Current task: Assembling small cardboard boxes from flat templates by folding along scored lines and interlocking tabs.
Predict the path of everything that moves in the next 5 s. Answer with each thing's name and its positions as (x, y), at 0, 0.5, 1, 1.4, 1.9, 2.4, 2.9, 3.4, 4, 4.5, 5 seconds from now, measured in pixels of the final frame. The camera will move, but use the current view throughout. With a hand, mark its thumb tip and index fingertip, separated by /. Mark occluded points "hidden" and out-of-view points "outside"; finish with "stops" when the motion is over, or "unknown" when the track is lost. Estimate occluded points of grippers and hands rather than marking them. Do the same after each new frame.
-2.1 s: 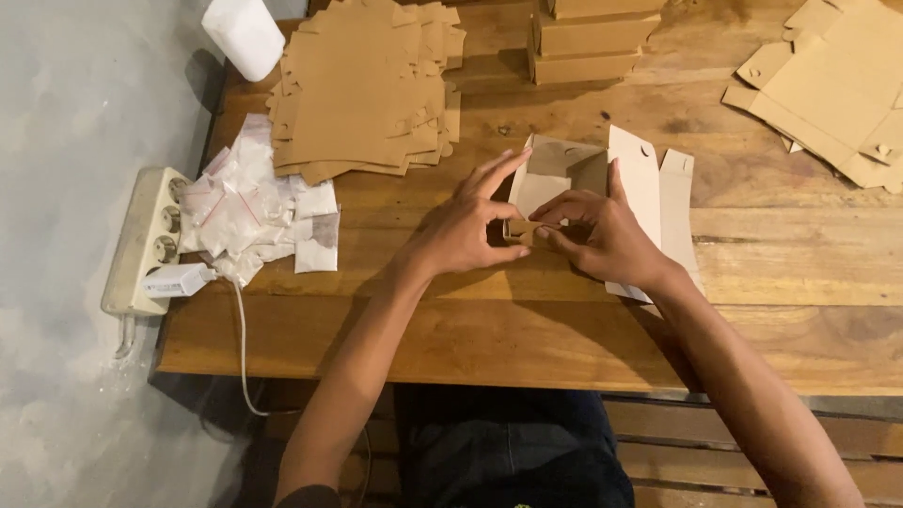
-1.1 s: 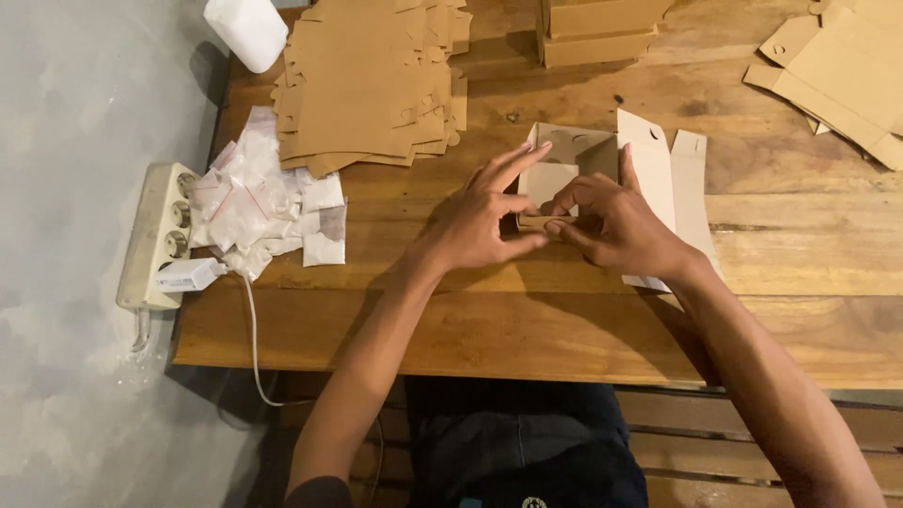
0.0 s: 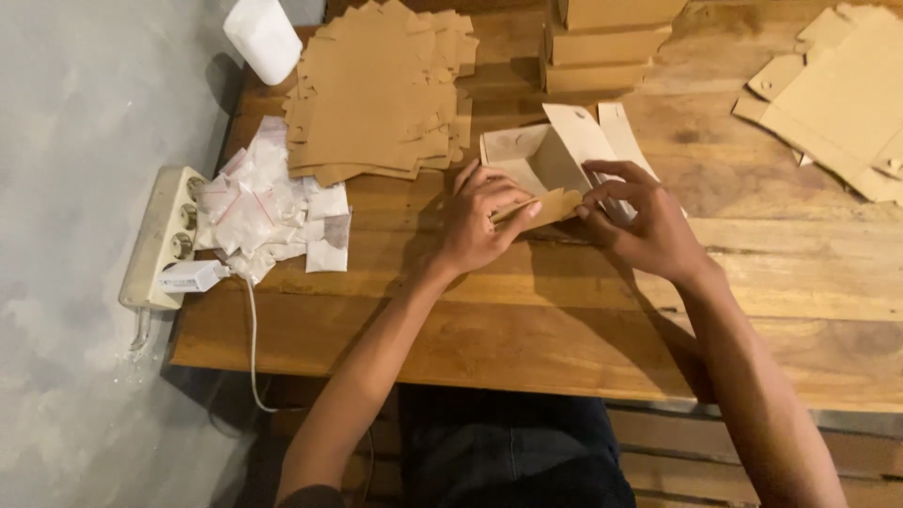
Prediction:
brown cardboard box with hinged lid: (567, 175) (570, 180) (573, 183) (575, 183) (582, 190) (578, 188) (582, 189) (581, 192) (582, 191) (582, 193) (589, 196)
left hand: (537, 209)/(534, 209) (537, 207)/(529, 213) (541, 218)/(537, 221) (543, 219)/(538, 222) (545, 227)/(544, 226) (542, 223)/(542, 221) (546, 227)/(543, 226) (548, 235)/(541, 233) (548, 248)/(544, 237) (537, 243)/(538, 235) (549, 244)/(557, 223)
right hand: (584, 220)/(578, 211) (564, 228)/(571, 220) (562, 230)/(571, 223) (563, 236)/(574, 220) (557, 239)/(567, 232) (560, 242)/(570, 227) (560, 243)/(573, 233) (580, 261)/(568, 239) (558, 250)/(571, 243) (559, 251)/(569, 241) (567, 246)/(569, 239)

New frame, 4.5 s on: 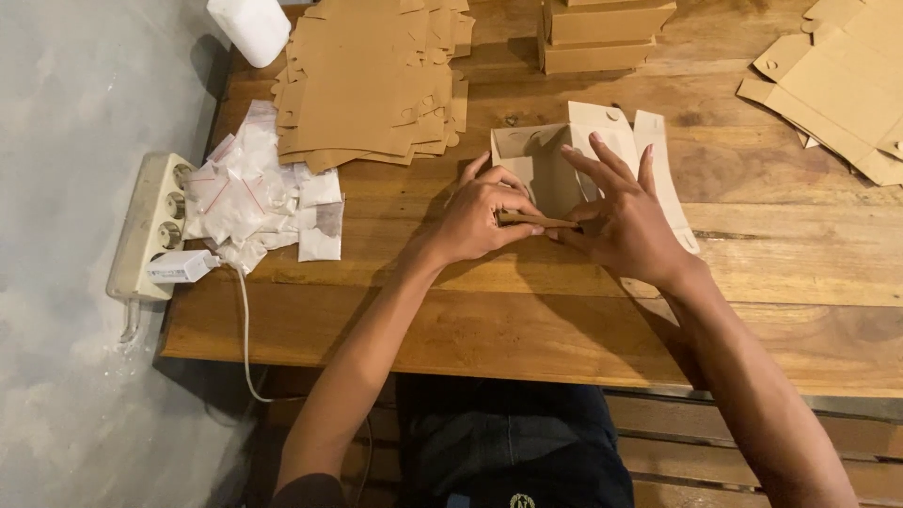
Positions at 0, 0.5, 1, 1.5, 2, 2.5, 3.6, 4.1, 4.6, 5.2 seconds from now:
brown cardboard box with hinged lid: (581, 178) (589, 181) (585, 174) (587, 172) (588, 171) (585, 172) (592, 175) (593, 176) (586, 176) (548, 175)
left hand: (535, 230)/(536, 221) (548, 231)/(555, 209) (523, 226)/(509, 217) (529, 228)/(521, 212) (519, 227)/(517, 218) (522, 225)/(518, 221) (530, 223)/(536, 219) (538, 222)/(534, 220) (535, 229)/(532, 224) (543, 239)/(539, 245)
right hand: (557, 238)/(568, 228) (566, 233)/(568, 226) (564, 225)/(568, 219) (563, 228)/(570, 219) (559, 231)/(567, 224) (563, 228)/(566, 221) (559, 229)/(567, 226) (560, 226)/(565, 223) (560, 231)/(562, 228) (677, 150)/(677, 221)

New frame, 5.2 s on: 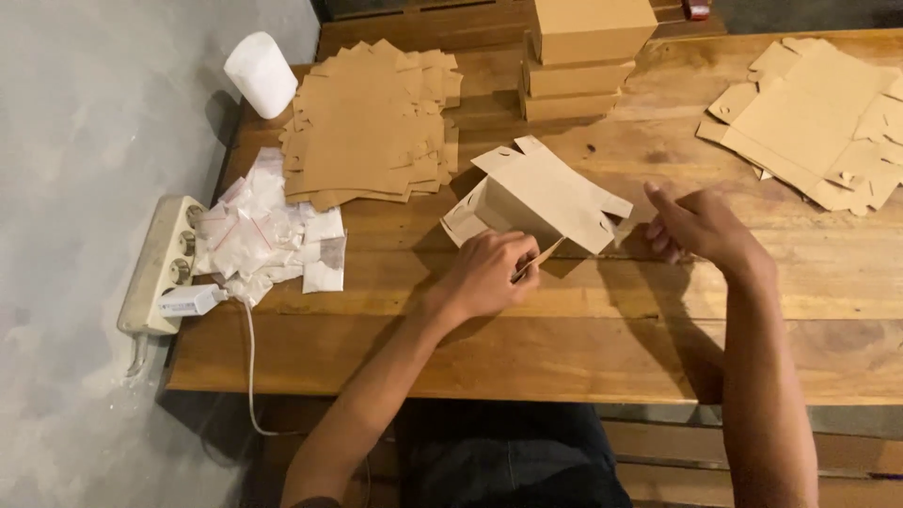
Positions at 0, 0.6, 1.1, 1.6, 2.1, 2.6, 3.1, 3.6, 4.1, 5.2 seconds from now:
brown cardboard box with hinged lid: (533, 209) (528, 191) (488, 201) (497, 198) (497, 201) (497, 203) (484, 206) (495, 208) (508, 201) (504, 194)
left hand: (532, 266)/(529, 272) (570, 263)/(559, 235) (546, 228)/(533, 212) (538, 221)/(534, 213) (544, 225)/(536, 217) (545, 228)/(538, 218) (538, 221)/(533, 214) (550, 229)/(547, 222) (545, 234)/(538, 224) (538, 225)/(528, 217)
right hand: (646, 185)/(652, 247) (596, 194)/(616, 186) (554, 217)/(560, 213) (555, 219)/(563, 211) (553, 216)/(556, 210) (557, 215)/(558, 209) (550, 222)/(550, 208) (543, 226)/(552, 216) (538, 237)/(577, 216) (533, 240)/(573, 214)

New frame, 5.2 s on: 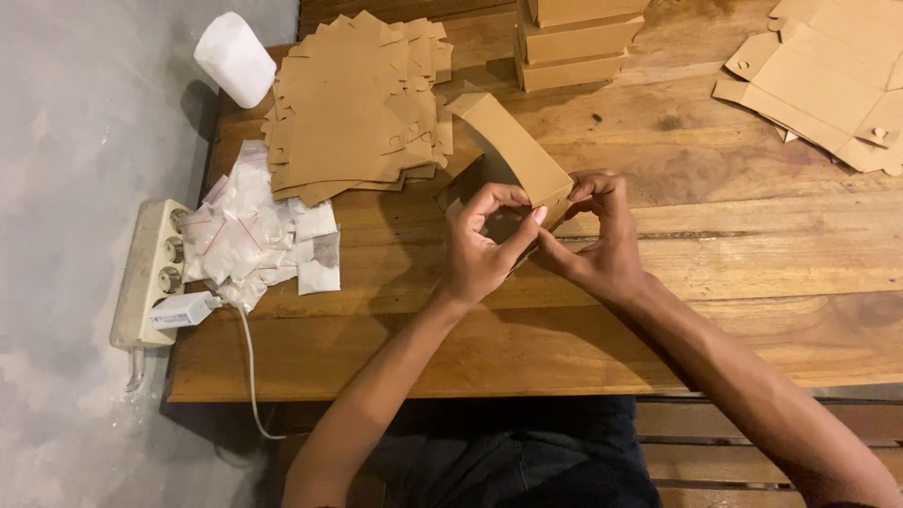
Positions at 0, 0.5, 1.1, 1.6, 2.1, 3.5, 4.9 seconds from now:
brown cardboard box with hinged lid: (504, 178) (520, 179) (562, 167) (589, 164) (594, 164) (593, 173) (536, 193)
left hand: (543, 211)/(531, 204) (445, 176)/(413, 120) (488, 185)/(478, 182) (521, 200)/(511, 195) (526, 197)/(519, 196) (526, 200)/(522, 201) (465, 167)/(465, 163)
right hand: (538, 226)/(581, 196) (584, 183)/(603, 156) (643, 126)/(669, 92) (551, 191)/(557, 185) (545, 192)/(547, 188) (539, 204)/(545, 202) (524, 277)/(508, 272)

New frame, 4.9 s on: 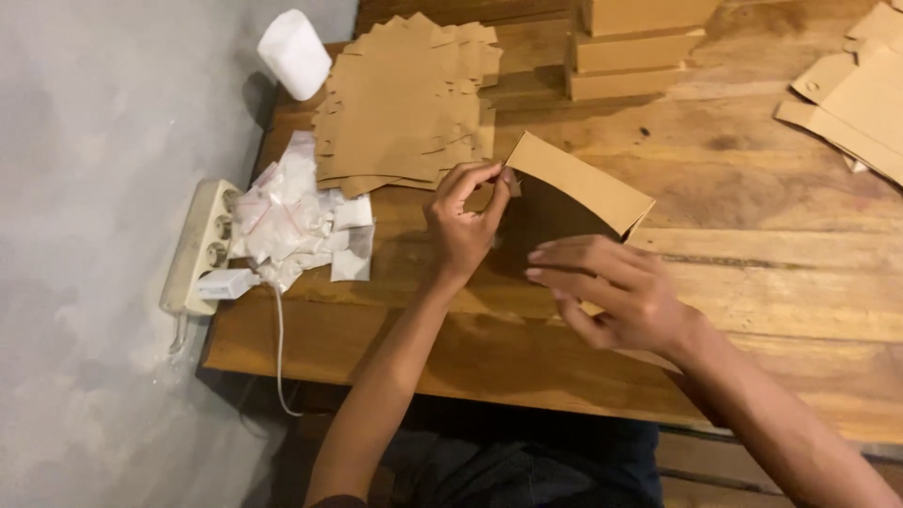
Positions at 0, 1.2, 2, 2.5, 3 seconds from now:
brown cardboard box with hinged lid: (571, 205) (549, 208) (544, 255) (557, 262) (557, 262)
small zip bag of white powder: (351, 212) (343, 214) (412, 177) (589, 188) (614, 189)
left hand: (502, 173)/(502, 170) (344, 206)/(319, 200) (420, 178)/(418, 178) (582, 196)/(577, 183) (595, 175)/(593, 175)
right hand: (549, 288)/(535, 281) (619, 168)/(578, 163) (605, 191)/(590, 177) (603, 179)/(601, 179) (614, 181)/(622, 190)

